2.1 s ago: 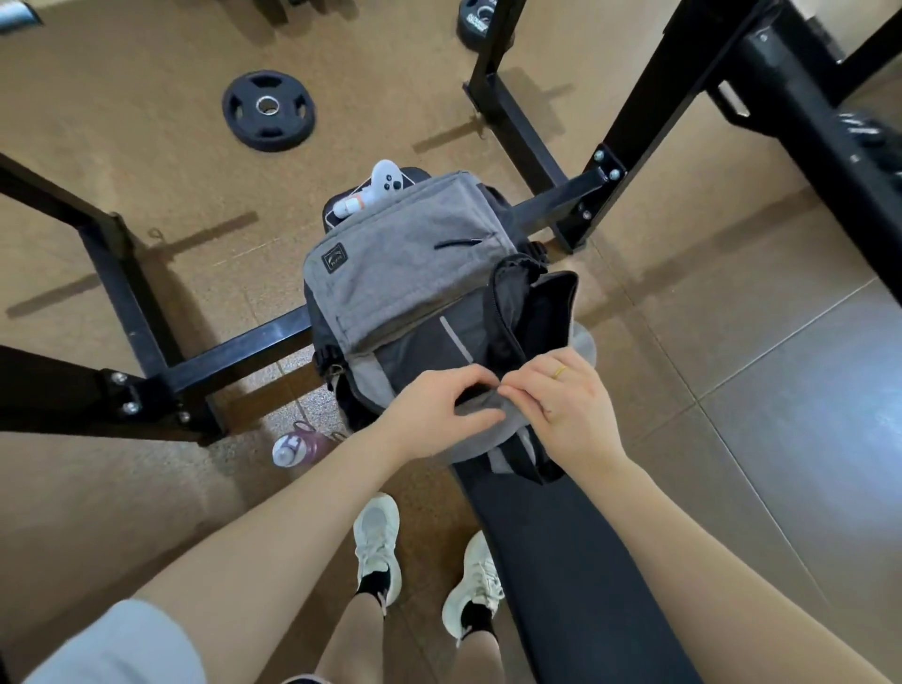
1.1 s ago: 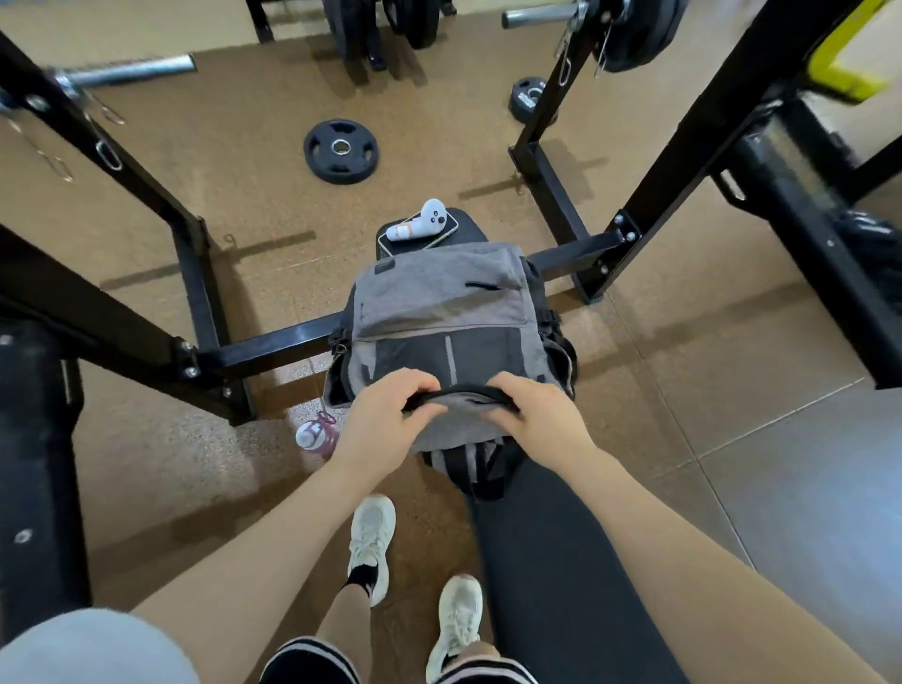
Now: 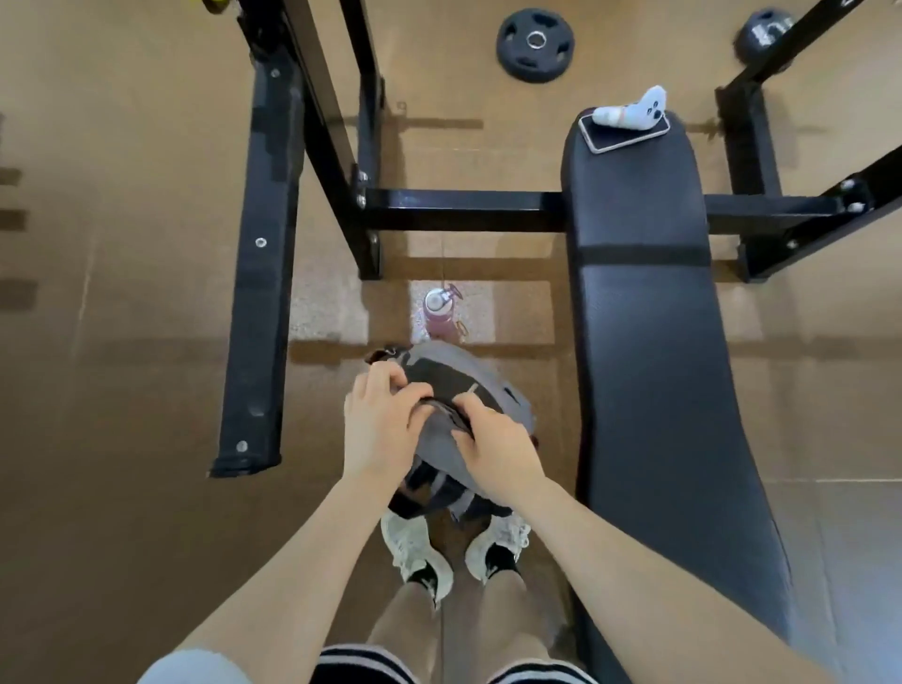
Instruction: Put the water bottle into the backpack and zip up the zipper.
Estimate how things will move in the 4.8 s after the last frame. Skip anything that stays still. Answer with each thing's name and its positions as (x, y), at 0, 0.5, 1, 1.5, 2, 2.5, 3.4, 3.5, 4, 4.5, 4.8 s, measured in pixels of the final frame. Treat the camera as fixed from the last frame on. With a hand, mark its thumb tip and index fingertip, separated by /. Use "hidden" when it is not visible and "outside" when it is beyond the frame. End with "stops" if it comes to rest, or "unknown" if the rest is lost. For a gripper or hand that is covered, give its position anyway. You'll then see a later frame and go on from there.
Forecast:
gray and black backpack: (454, 416) (450, 382) (449, 391) (428, 410) (396, 415) (412, 420) (414, 407) (410, 397) (415, 355) stops
purple water bottle with white cap: (443, 313) (443, 313) (443, 313) (443, 313) (443, 313) (443, 313) (443, 313) (443, 313) (480, 260) (479, 294) (484, 312)
left hand: (419, 412)/(421, 400) (449, 356)/(415, 361) (431, 386)/(414, 370) (425, 402)/(421, 387) (411, 396)/(408, 411) (413, 373)/(395, 336) (413, 364)/(411, 326) (414, 355)/(417, 323) (436, 312)/(427, 296) stops
right hand: (452, 423)/(450, 401) (441, 422)/(450, 420) (428, 436)/(431, 427) (416, 374)/(430, 373) (417, 399)/(421, 378) (417, 412)/(408, 386) (434, 354)/(419, 325) (442, 345)/(420, 324) (466, 283)/(476, 274) (470, 323)/(494, 313) (467, 309)/(495, 300)

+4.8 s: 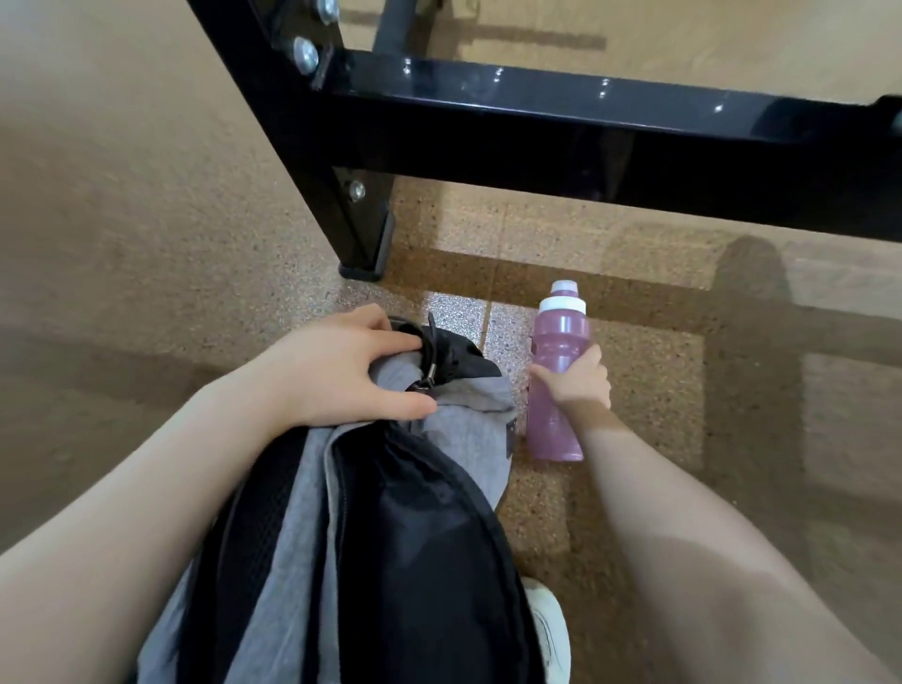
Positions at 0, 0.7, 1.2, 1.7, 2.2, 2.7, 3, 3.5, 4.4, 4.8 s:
gray and black backpack: (366, 515) (365, 648) (382, 615) (358, 642) (357, 649) (343, 664) outside (356, 625) outside outside
purple water bottle with white cap: (560, 374) (558, 307) (595, 379) (626, 390) (521, 523) (374, 580) (327, 560) (346, 551) outside outside
left hand: (435, 405)/(435, 333) (419, 490)/(431, 426) (404, 411)/(426, 359) (410, 415)/(435, 432) (393, 413)/(393, 437) (339, 402)/(341, 434) (375, 410)/(377, 389) (367, 413)/(363, 343) outside/(207, 426) (341, 597)/(361, 411)
right hand: (528, 365)/(587, 355) (489, 376)/(572, 266) (522, 453)/(604, 320) (530, 487)/(598, 330) (459, 608)/(467, 504) (370, 609)/(343, 513) (335, 587)/(300, 476) (427, 424)/(428, 413) outside (407, 612)/(446, 625)

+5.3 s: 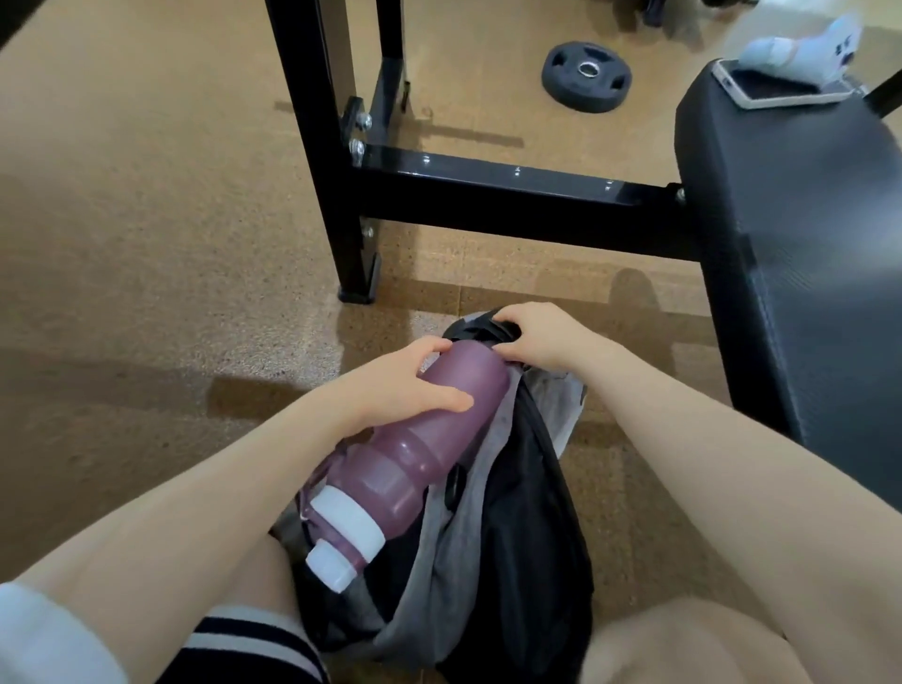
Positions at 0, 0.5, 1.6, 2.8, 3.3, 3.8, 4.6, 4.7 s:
gray and black backpack: (465, 515) (467, 540) (468, 517) (475, 536) (472, 528) (482, 493) (508, 456) (508, 455)
purple water bottle with white cap: (406, 458) (419, 480) (474, 516) (461, 498) (501, 477) (525, 400) (546, 352) (543, 357)
left hand: (477, 394)/(462, 341) (505, 442)/(510, 362) (557, 462)/(516, 366) (517, 472)/(481, 421) (539, 483)/(514, 426) (554, 387)/(522, 373) (562, 335)/(515, 307) (531, 320)/(530, 323)
right hand: (488, 345)/(494, 331) (520, 360)/(521, 354) (544, 444)/(547, 411) (534, 392)/(542, 385) (554, 385)/(553, 379) (563, 410)/(595, 370) (565, 364)/(583, 367) (534, 400)/(588, 340)

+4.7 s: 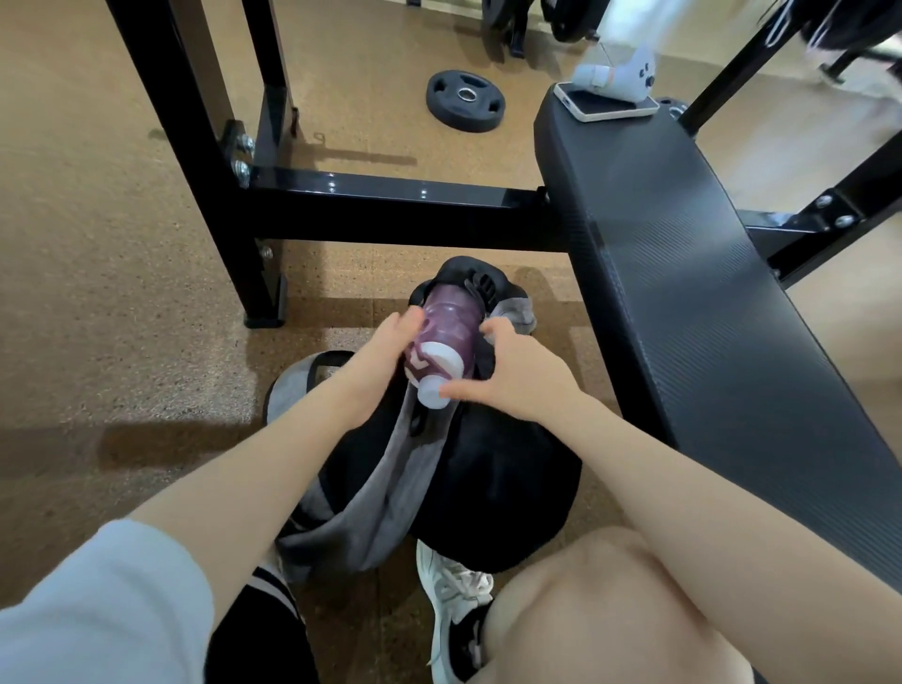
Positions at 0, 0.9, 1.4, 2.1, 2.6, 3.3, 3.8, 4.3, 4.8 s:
gray and black backpack: (423, 437) (415, 444) (424, 440) (378, 430) (379, 404) (344, 387) (337, 384) (325, 378) (326, 370)
purple water bottle with white cap: (444, 343) (453, 328) (435, 316) (435, 316) (426, 227) (470, 296) stops
left hand: (426, 309)/(430, 316) (371, 371)/(375, 376) (339, 347)/(349, 358) (286, 413)/(271, 415) (352, 165)/(350, 180) (460, 336)/(443, 274) (412, 299)/(410, 268) (398, 295)/(392, 261) (415, 270)/(401, 233)
right hand: (437, 381)/(482, 323) (440, 374)/(497, 324) (460, 363)/(497, 344) (453, 350)/(477, 364) (403, 279)/(400, 271) (443, 318)/(424, 311) (498, 337)/(490, 344) (469, 329)/(470, 353) (427, 224)/(440, 267)

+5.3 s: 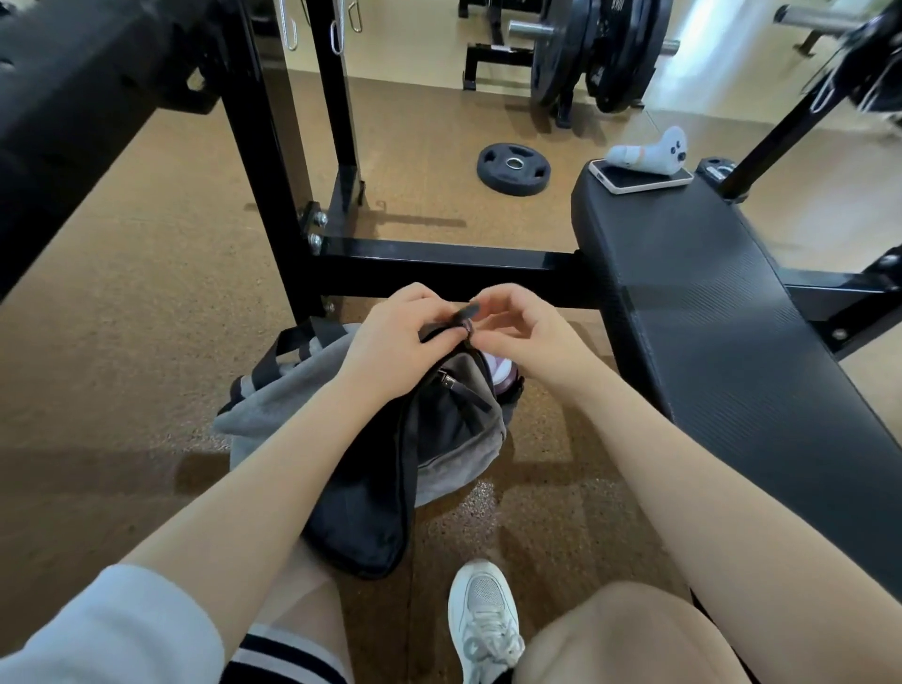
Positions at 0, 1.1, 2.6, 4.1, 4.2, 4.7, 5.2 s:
gray and black backpack: (381, 430) (382, 422) (418, 385) (433, 362) (435, 363) (421, 370) (435, 357)
left hand: (462, 325)/(464, 313) (385, 315)/(399, 315) (323, 362)/(330, 353) (345, 443)/(339, 460) (350, 441)/(343, 461) (416, 350)/(383, 300) (403, 258)/(407, 240)
right hand: (469, 337)/(466, 313) (441, 346)/(441, 342) (383, 326)/(382, 334) (385, 336)/(380, 343) (389, 342)/(384, 347) (435, 325)/(412, 299) (531, 262)/(534, 264)

